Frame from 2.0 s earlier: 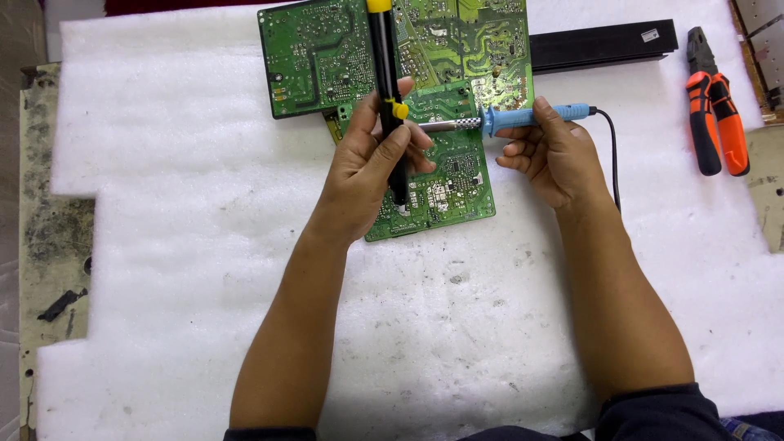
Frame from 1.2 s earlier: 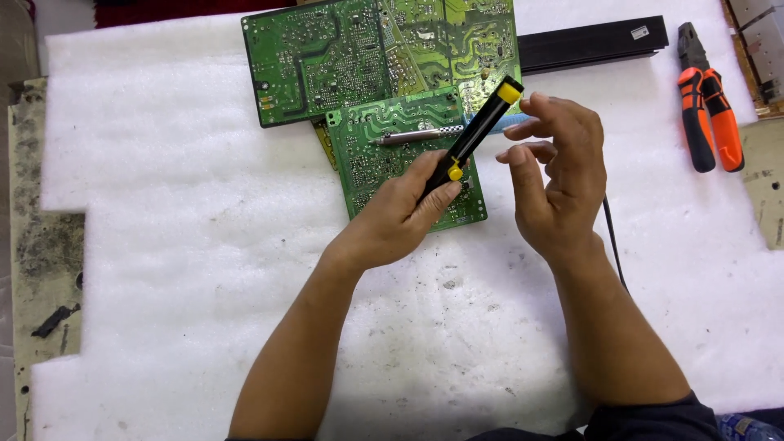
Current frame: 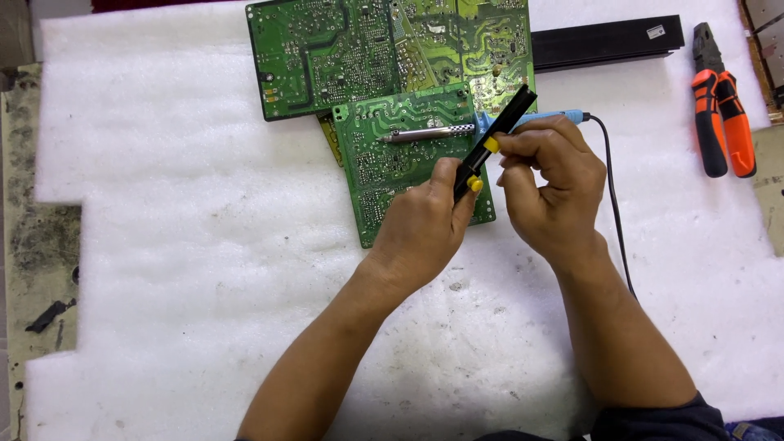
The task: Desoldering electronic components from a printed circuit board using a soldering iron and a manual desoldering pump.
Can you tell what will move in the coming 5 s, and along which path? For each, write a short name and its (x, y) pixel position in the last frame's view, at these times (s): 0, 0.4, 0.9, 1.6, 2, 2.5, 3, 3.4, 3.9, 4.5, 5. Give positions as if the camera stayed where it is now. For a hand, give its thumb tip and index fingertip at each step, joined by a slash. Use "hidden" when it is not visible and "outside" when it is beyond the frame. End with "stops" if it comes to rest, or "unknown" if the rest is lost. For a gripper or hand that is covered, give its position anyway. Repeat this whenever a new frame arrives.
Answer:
black and yellow desoldering pump: (468, 172) (477, 156) (385, 117) (353, 134) (351, 137) (364, 130) (450, 185) (410, 193) (476, 176) (475, 169) (475, 166)
left hand: (474, 189)/(461, 173) (472, 182)/(483, 171) (392, 128)/(403, 110) (370, 118)/(387, 148) (355, 109)/(380, 137) (380, 122)/(385, 111) (449, 213)/(424, 213) (416, 199)/(385, 189) (480, 201)/(453, 200) (487, 187)/(466, 178) (483, 180)/(464, 173)
right hand: (517, 151)/(499, 146) (513, 144)/(508, 115) (445, 189)/(413, 218) (415, 230)/(397, 251) (424, 211)/(402, 251) (445, 183)/(409, 218) (513, 155)/(547, 84) (519, 236)/(483, 199) (550, 116)/(558, 96) (518, 116)/(513, 151) (524, 110)/(515, 137)

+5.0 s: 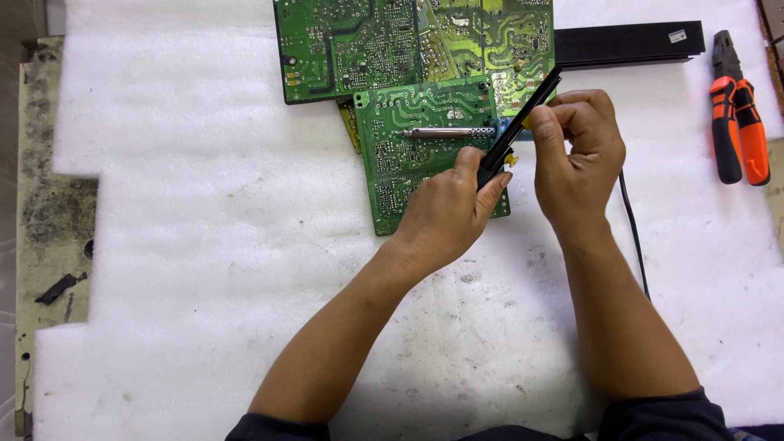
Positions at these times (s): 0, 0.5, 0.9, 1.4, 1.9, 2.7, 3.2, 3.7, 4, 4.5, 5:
black and yellow desoldering pump: (495, 158) (476, 130) (368, 109) (339, 105) (337, 105) (273, 58) (319, 85) stops
blue-handled soldering iron: (501, 129) (501, 129) (501, 129) (517, 116) (518, 113) (496, 117) (536, 115) (532, 117) (539, 111) (535, 102) (534, 105)
left hand: (503, 172)/(482, 165) (473, 144)/(496, 147) (352, 99)/(382, 88) (317, 94)/(360, 73) (314, 94)/(357, 68) (313, 80)/(311, 68) (363, 93)/(345, 62) (361, 93)/(336, 59) (356, 91)/(289, 44) (354, 87)/(304, 51) (357, 85)/(317, 69)
right hand: (550, 103)/(537, 130) (562, 98)/(553, 125) (513, 134)/(515, 191) (553, 101)/(518, 134) (562, 98)/(547, 116) (540, 109)/(539, 111) (600, 89)/(568, 98) (587, 87)/(562, 116) (595, 85)/(559, 103) (598, 81)/(560, 99) (573, 85)/(561, 104)

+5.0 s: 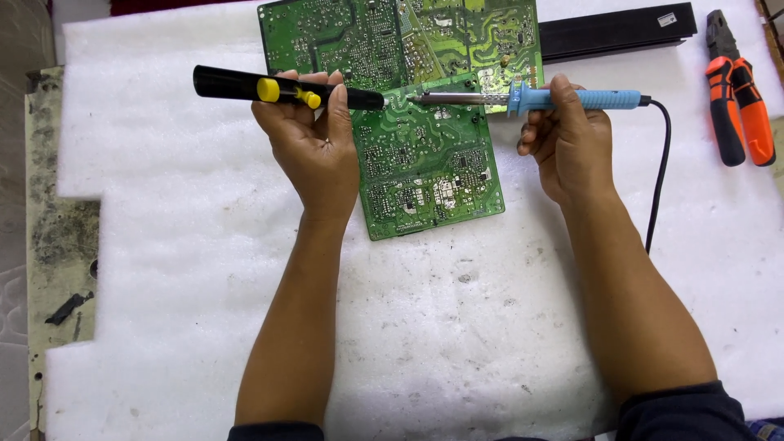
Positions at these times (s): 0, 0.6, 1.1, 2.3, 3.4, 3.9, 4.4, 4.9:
black and yellow desoldering pump: (298, 92) (286, 97) (295, 105) (319, 92) (280, 96) (266, 85) (272, 80) (256, 77)
blue-handled soldering iron: (518, 99) (542, 107) (543, 116) (557, 104) (530, 97) (503, 101) (500, 114) (469, 118)
left hand: (338, 92)/(296, 80) (335, 101)/(261, 71) (339, 106)/(269, 79) (367, 108)/(292, 61) (325, 96)/(216, 77) (309, 85)/(201, 63) (319, 91)/(218, 54) (305, 84)/(196, 48)
right hand: (558, 77)/(548, 97) (603, 80)/(561, 99) (607, 87)/(561, 111) (622, 67)/(575, 96) (589, 77)/(551, 87) (555, 88)/(525, 93) (553, 92)/(518, 103) (515, 103)/(489, 107)

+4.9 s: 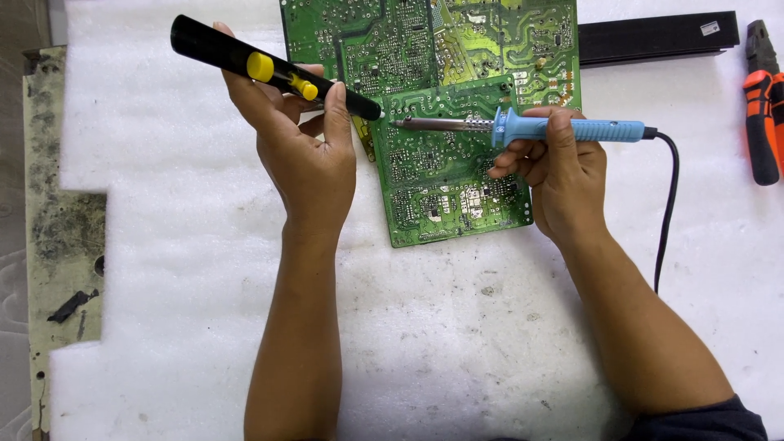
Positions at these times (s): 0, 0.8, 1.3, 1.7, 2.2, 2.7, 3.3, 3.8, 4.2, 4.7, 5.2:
black and yellow desoldering pump: (287, 76) (343, 85) (371, 87) (382, 97) (408, 109) (410, 111) (397, 110) (370, 96) (376, 102) (377, 100) (387, 104)
blue-handled soldering iron: (506, 127) (559, 135) (574, 133) (573, 142) (579, 144) (570, 152) (617, 122) (597, 112) (601, 107) (570, 109) (568, 110)
left hand: (336, 85)/(226, 43) (388, 107)/(305, 45) (413, 118)/(377, 73) (423, 126)/(397, 90) (442, 145)/(423, 102) (441, 148)/(422, 104) (433, 144)/(409, 97) (405, 118)/(382, 81) (409, 123)/(389, 89) (410, 120)/(390, 94) (417, 122)/(395, 93)
right hand: (559, 116)/(528, 117) (627, 97)/(579, 125) (641, 89)/(592, 119) (635, 91)/(590, 126) (645, 90)/(596, 124) (629, 96)/(584, 133) (701, 76)/(640, 110) (671, 80)/(615, 104) (677, 82)/(620, 98) (637, 100)/(593, 96) (632, 103)/(594, 97)

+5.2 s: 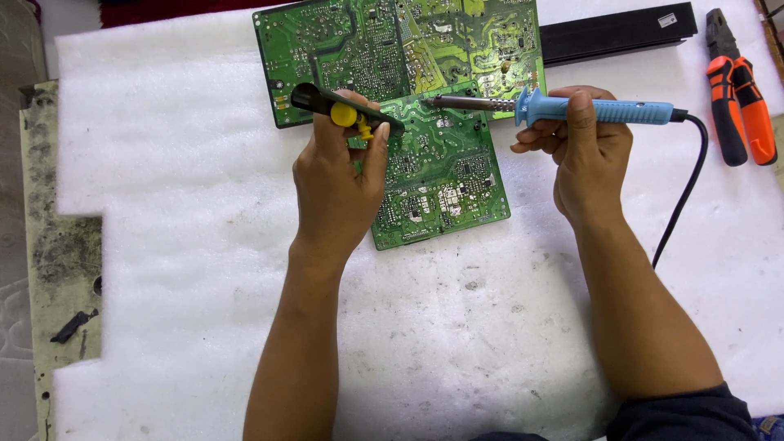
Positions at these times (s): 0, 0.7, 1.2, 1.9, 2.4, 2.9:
blue-handled soldering iron: (529, 107) (539, 103) (540, 99) (527, 111) (509, 134) (516, 141)
right hand: (586, 96)/(554, 94) (590, 88)/(562, 94) (591, 81)/(560, 92) (571, 105)/(557, 103) (529, 145)/(532, 135) (546, 140)/(539, 137)

